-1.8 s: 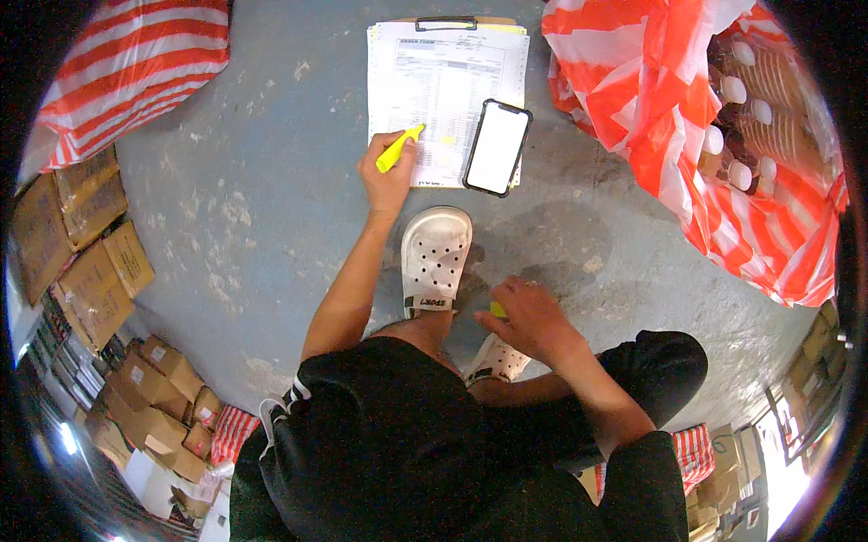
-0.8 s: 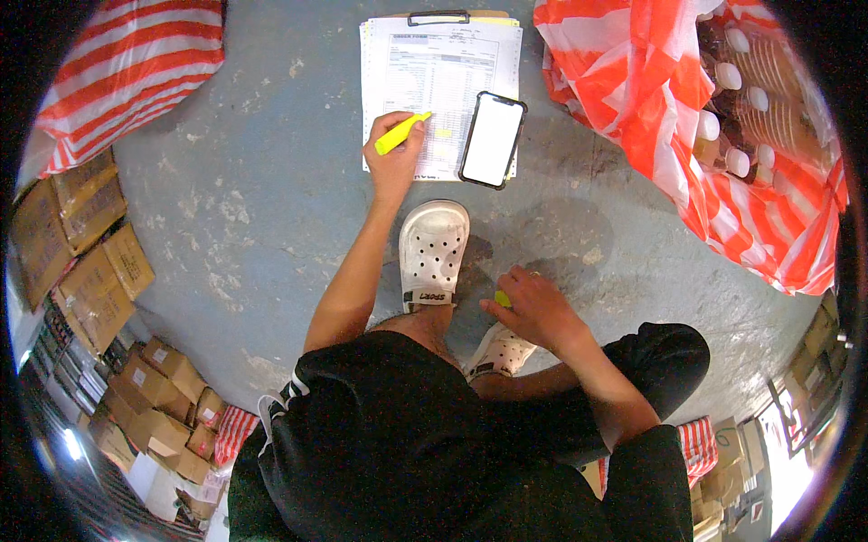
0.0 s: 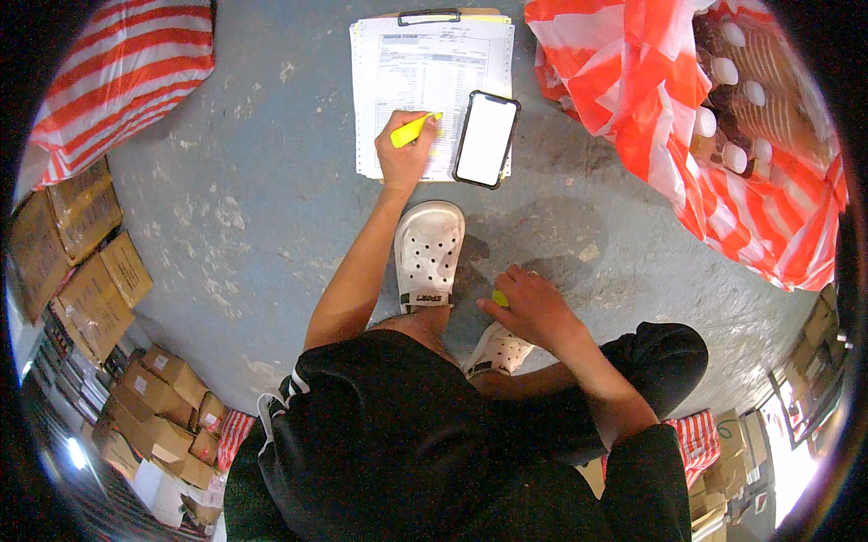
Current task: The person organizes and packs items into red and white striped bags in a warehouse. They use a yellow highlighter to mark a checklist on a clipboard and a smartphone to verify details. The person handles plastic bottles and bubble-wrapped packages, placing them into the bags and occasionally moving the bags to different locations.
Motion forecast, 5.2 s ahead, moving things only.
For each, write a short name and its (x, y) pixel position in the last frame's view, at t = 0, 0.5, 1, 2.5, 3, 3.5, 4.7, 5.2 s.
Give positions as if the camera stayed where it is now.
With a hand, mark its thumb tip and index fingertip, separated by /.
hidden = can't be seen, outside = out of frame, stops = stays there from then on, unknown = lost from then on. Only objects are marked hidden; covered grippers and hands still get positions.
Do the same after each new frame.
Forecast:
yellow highlighter: (411, 130) (411, 132) (370, 142) (409, 146) (408, 149) (406, 178) (390, 244) (451, 281)
yellow highlighter cap: (499, 298) (497, 294) (497, 297) (494, 294) (494, 293) (486, 247) (476, 261) (506, 287)
left hand: (432, 119)/(424, 118) (428, 123)/(422, 122) (390, 126)/(382, 127) (430, 136)/(424, 135) (427, 138)/(421, 137) (433, 174)/(425, 166) (409, 249)/(404, 232) (438, 276)/(441, 258)
right hand: (485, 306)/(504, 290) (484, 304)/(502, 288) (482, 305)/(502, 290) (481, 303)/(501, 288) (480, 300)/(500, 286) (496, 249)/(496, 246) (454, 256)/(456, 246) (457, 245)/(460, 219)

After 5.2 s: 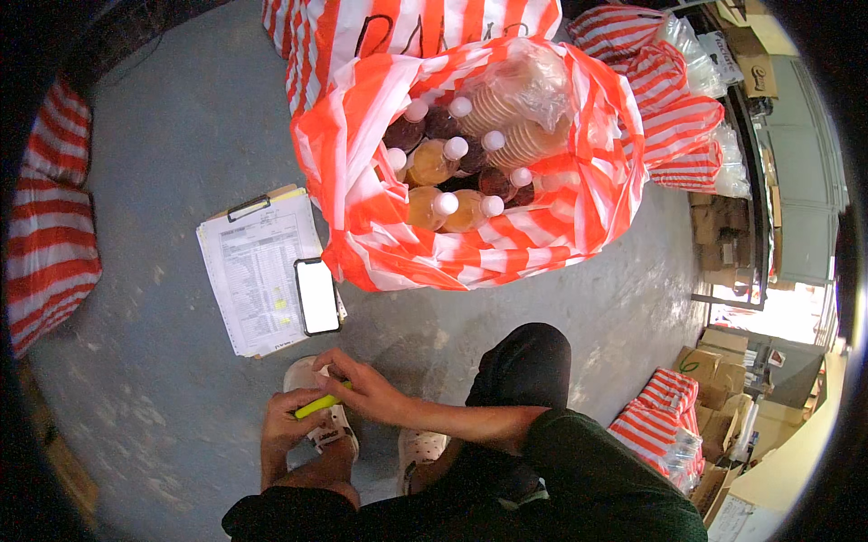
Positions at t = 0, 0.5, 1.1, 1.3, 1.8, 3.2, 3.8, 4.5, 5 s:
yellow highlighter: (317, 404) (285, 362) (259, 312) stops
yellow highlighter cap: (340, 390) (304, 352) (266, 292) stops
red and white striped bag of bottles: (464, 169) (464, 169) (464, 169) (454, 157) (471, 150) (485, 147) (480, 143) (445, 148) (480, 149)
left hand: (327, 412)/(324, 399) (289, 369)/(283, 348) (257, 301)/(255, 275) (230, 167)/(243, 126) (397, 213)/(404, 187) (512, 152)/(562, 127) (469, 162)/(480, 141) (327, 253)/(286, 233) (460, 338)/(469, 295)
right hand: (323, 383)/(318, 364) (305, 373)/(321, 311) (574, 156)/(653, 133) (570, 150)/(630, 133) (630, 148)/(658, 136) (659, 168)/(667, 153) (665, 144)/(671, 129) (655, 143)/(665, 123) (676, 145)/(680, 133)

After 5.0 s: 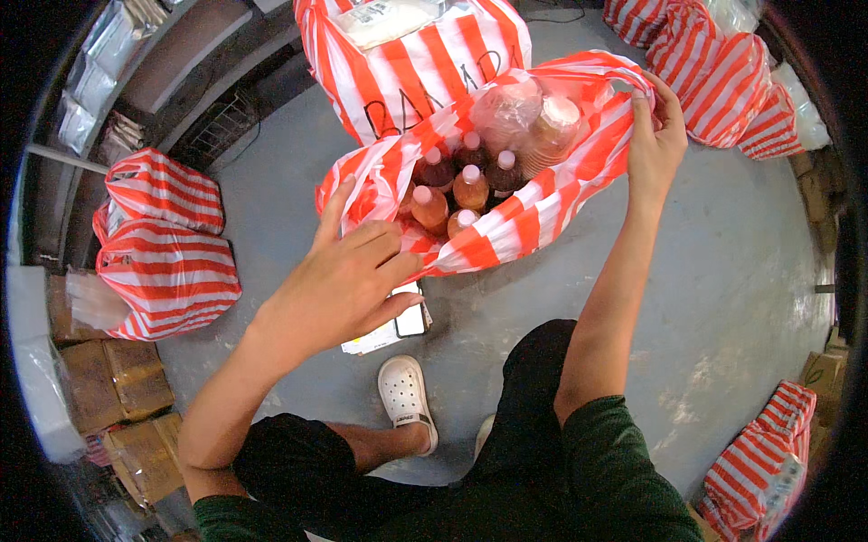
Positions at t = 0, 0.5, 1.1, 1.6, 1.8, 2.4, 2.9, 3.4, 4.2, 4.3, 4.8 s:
red and white striped bag of bottles: (475, 169) (464, 181) (474, 180) (505, 171) stops
red and white striped bag of straws and lids: hidden hidden hidden outside outside outside outside (376, 2) outside outside (369, 9)
sleeve of clear plastic lids: hidden hidden hidden outside outside outside outside outside (358, 2) (340, 7) outside
left hand: (409, 298)/(408, 267) (404, 457)/(427, 423) (457, 443)/(464, 415) (423, 449)/(426, 436) (376, 399)/(381, 393) (443, 97)/(420, 80) (411, 30)/(402, 29) outside outside/(329, 2) outside/(332, 12) outside
right hand: (636, 91)/(642, 76) (511, 228)/(514, 204) (554, 143)/(543, 93) outside outside/(445, 473) (513, 96)/(496, 81) (601, 51)/(603, 58) (419, 2)/outside outside outside outside

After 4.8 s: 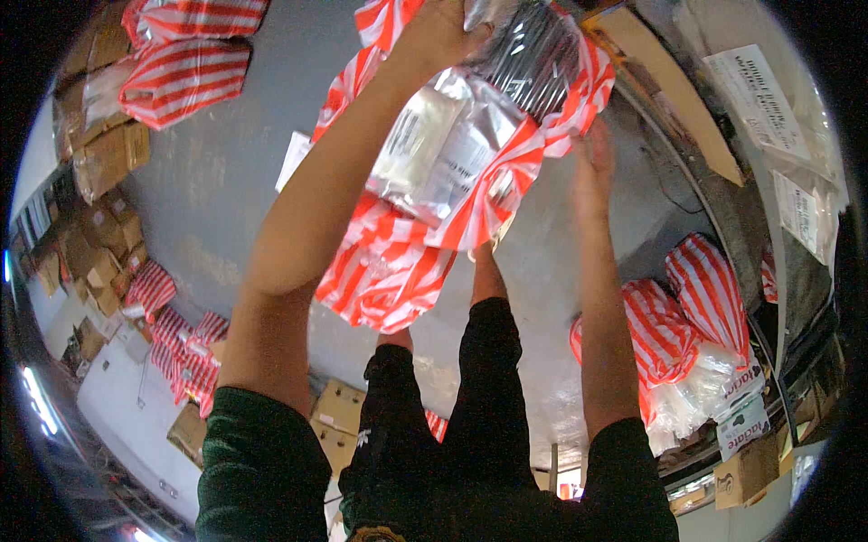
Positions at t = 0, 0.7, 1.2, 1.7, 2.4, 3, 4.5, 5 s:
red and white striped bag of straws and lids: (502, 57) (502, 57) (502, 57) (502, 57) (502, 57) (502, 57) (455, 31) (457, 28)
sleeve of clear plastic lids: (484, 16) outside (476, 10) (507, 66) (510, 36) (499, 47) (544, 96) (544, 96)
sleeve of clear plastic lids: hidden hidden hidden hidden (439, 95) (433, 119) (407, 139) (407, 139)
wrapped bundle of dark straws: hidden hidden hidden hidden hidden hidden (491, 118) (429, 298)
left hand: (482, 25)/outside (378, 319)/(383, 305) (406, 134)/(418, 122) outside (389, 137)/(388, 119) (393, 99)/(391, 45) (448, 208)/(456, 174) (397, 386)/(403, 360)
right hand: (574, 131)/(592, 117) (540, 301)/(571, 288) (499, 5)/outside (550, 134)/(563, 125) (469, 52)/(464, 20) (529, 98)/(511, 42) (476, 10)/outside (457, 13)/(440, 0)

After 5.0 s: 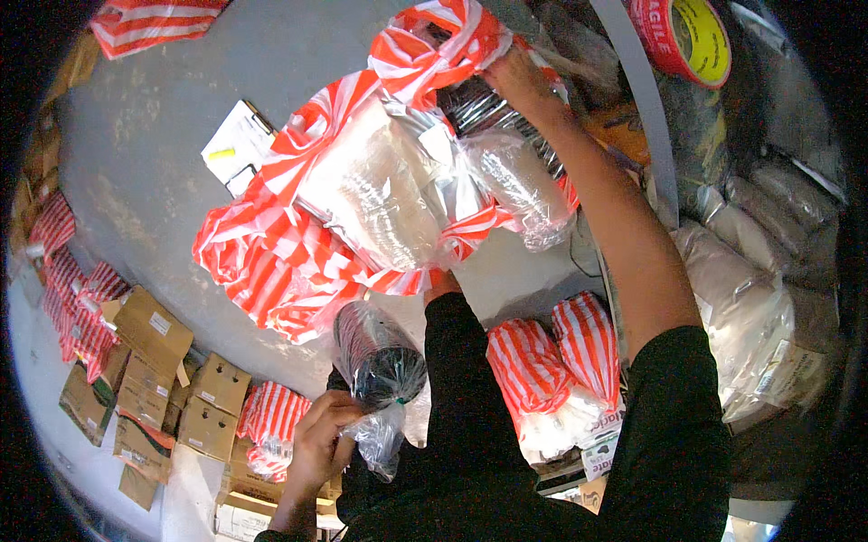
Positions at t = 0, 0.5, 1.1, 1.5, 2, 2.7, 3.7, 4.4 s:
wrapped bundle of dark straws: (377, 359) (349, 375) (324, 377) (300, 360) (240, 395) (283, 247) (268, 277) (268, 277)
large wrapped bundle of black straws: hidden hidden hidden hidden (639, 238) (289, 375) (265, 241) (276, 258)
small wrapped bundle of dark straws: hidden hidden hidden hidden (570, 317) (258, 313) (280, 385) (260, 393)
left hand: (350, 431)/(362, 416) (331, 440)/(329, 435) (308, 432)/(310, 426) (292, 419)/(292, 408) (232, 433)/(228, 426) (275, 266)/(270, 254) (290, 248)/(266, 241) (288, 407)/(261, 355)
right hand: (474, 65)/(465, 44) (402, 52)/(398, 20) (515, 120)/(521, 99) (581, 154)/(584, 142) (732, 368)/(762, 330) (295, 450)/(318, 424) (294, 411)/(296, 404) (217, 358)/(213, 339)

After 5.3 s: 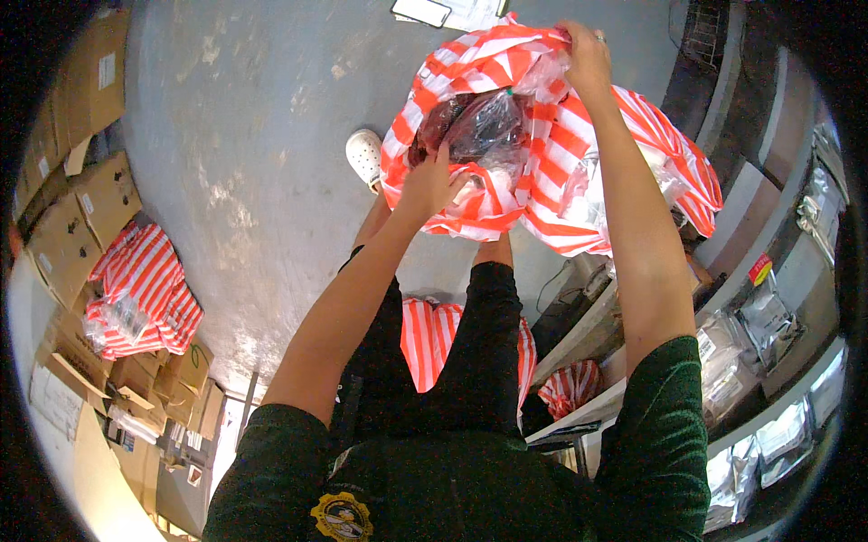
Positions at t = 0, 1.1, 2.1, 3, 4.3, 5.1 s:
red and white striped bag of straws and lids: (689, 183) (689, 183) (680, 198) (660, 190) hidden hidden
sleeve of clear plastic lids: (643, 244) (643, 244) (617, 256) (646, 235) hidden hidden
left hand: (462, 179)/(441, 139) (535, 225)/(538, 199) (661, 258)/(636, 222) (178, 303)/(179, 296) outside outside
right hand: (557, 47)/(556, 22) (627, 245)/(656, 253) (691, 194)/(687, 184) (559, 324)/(559, 316) (294, 144)/(298, 140) (428, 21)/(418, 18)

